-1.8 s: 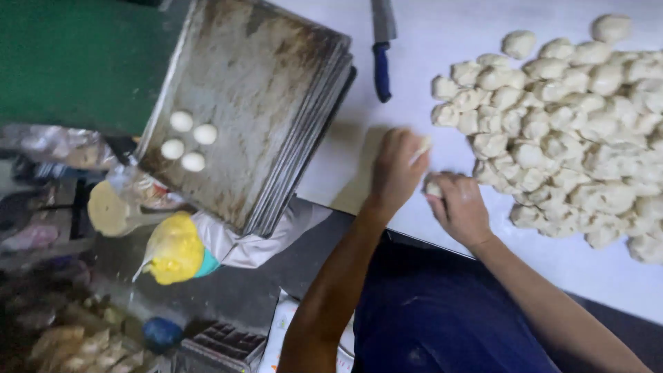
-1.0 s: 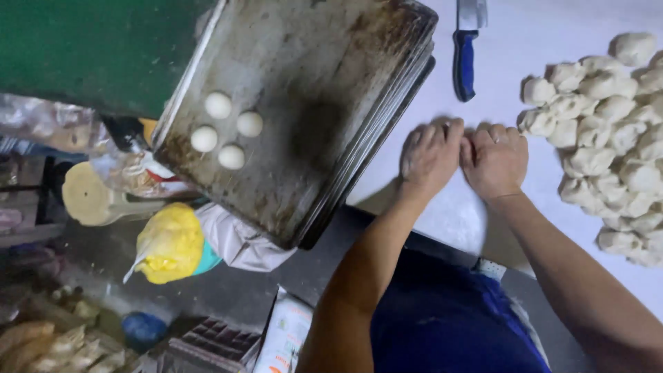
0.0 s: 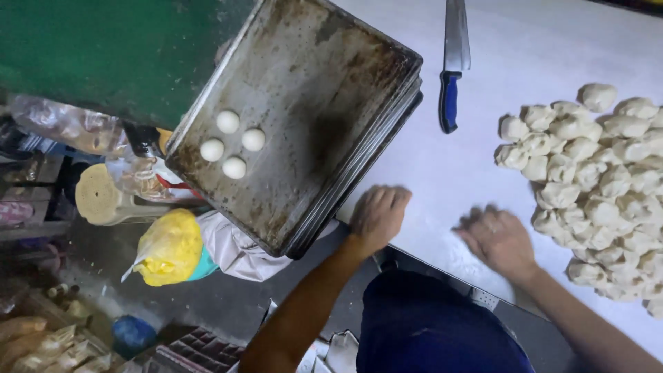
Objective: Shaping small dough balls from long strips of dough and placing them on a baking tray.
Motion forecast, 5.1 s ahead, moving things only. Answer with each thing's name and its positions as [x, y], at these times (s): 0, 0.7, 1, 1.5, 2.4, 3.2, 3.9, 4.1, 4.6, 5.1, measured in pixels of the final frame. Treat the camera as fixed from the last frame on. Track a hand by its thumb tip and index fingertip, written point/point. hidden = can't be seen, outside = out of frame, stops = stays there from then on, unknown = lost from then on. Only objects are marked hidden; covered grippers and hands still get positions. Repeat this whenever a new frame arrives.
small dough ball: hidden hidden hidden hidden [461, 218] [277, 161] stops
small dough ball: hidden hidden hidden hidden hidden hidden [579, 215] [520, 258] hidden hidden
small dough ball: hidden hidden hidden hidden hidden hidden [543, 226] [552, 203] hidden hidden
left hand: [409, 196]/[414, 187] [416, 191]/[418, 184] [430, 176]/[431, 172] [414, 187]/[416, 185] [404, 215]/[415, 201] [267, 193]/[246, 177] [465, 225]/[463, 223] [534, 226]/[554, 214] [422, 212]/[419, 205] [402, 193]/[399, 188]
right hand: [451, 221]/[460, 218] [448, 223]/[458, 219] [448, 206]/[460, 202] [460, 220]/[476, 222] [463, 234]/[453, 214] [302, 188]/[297, 148] [574, 219]/[584, 204] [517, 264]/[528, 251] [491, 266]/[490, 255] [449, 220]/[461, 222]

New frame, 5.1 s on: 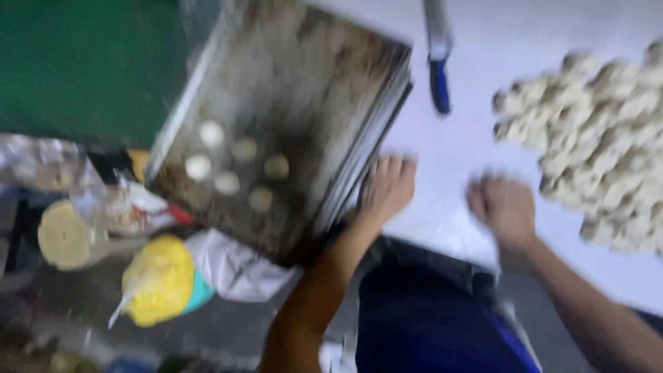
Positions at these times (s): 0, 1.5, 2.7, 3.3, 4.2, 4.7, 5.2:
left hand: [416, 176]/[413, 172] [437, 163]/[432, 153] [443, 153]/[441, 145] [446, 166]/[441, 153] [255, 61]/[245, 59] [270, 71]/[225, 25] [520, 148]/[517, 133]
right hand: [467, 196]/[480, 197] [452, 183]/[461, 175] [459, 187]/[469, 183] [463, 190]/[467, 183] [401, 148]/[407, 132] [463, 187]/[467, 180] [533, 201]/[534, 194]

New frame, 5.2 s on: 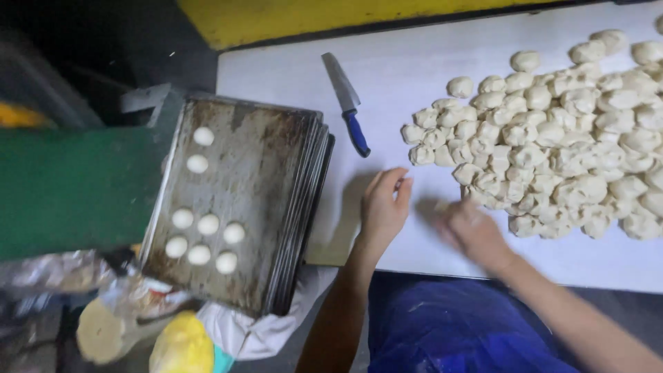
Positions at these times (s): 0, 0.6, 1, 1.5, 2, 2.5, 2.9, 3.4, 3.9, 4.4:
small dough ball: [443, 210] hidden hidden hidden hidden hidden hidden hidden hidden [414, 225]
left hand: [410, 178]/[405, 167] [367, 219]/[351, 220] [355, 224]/[353, 220] [358, 225]/[357, 217] [359, 223]/[359, 213] [365, 199]/[364, 189] [359, 203]/[361, 193] [376, 184]/[376, 178] [375, 179]/[376, 169] [343, 230]/[344, 218]
right hand: [451, 216]/[454, 209] [426, 236]/[431, 225] [392, 219]/[401, 214] [399, 220]/[409, 216] [407, 222]/[417, 218] [399, 198]/[412, 196] [403, 203]/[417, 200] [395, 195]/[408, 193] [393, 201]/[399, 199] [415, 234]/[408, 208]

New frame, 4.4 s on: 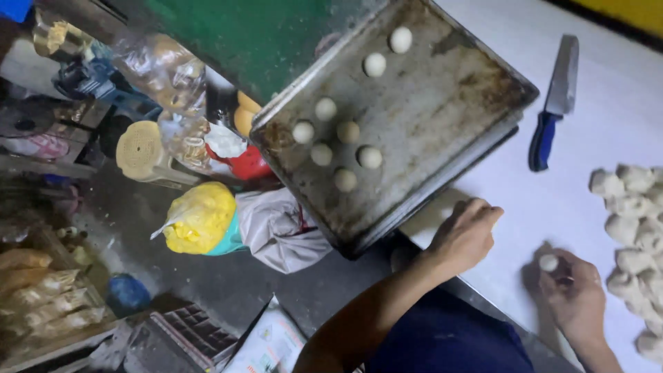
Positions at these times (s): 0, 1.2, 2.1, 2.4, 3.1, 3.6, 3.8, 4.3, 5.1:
small dough ball: [549, 262] [422, 55] stops
small dough piece: hidden hidden outside [528, 274] hidden hidden hidden hidden hidden
left hand: [478, 222]/[491, 212] [509, 196]/[507, 176] [543, 241]/[538, 231] [531, 259]/[525, 244] [489, 221]/[488, 214] [511, 200]/[510, 189] [494, 226]/[496, 216] [484, 222]/[491, 215] [498, 221]/[497, 215]
right hand: [542, 271]/[555, 243] [537, 262]/[544, 260] outside [523, 275]/[551, 256] [528, 241]/[540, 237] [524, 209]/[534, 211] [520, 246]/[528, 245] [531, 255]/[543, 254] [519, 249]/[530, 249]

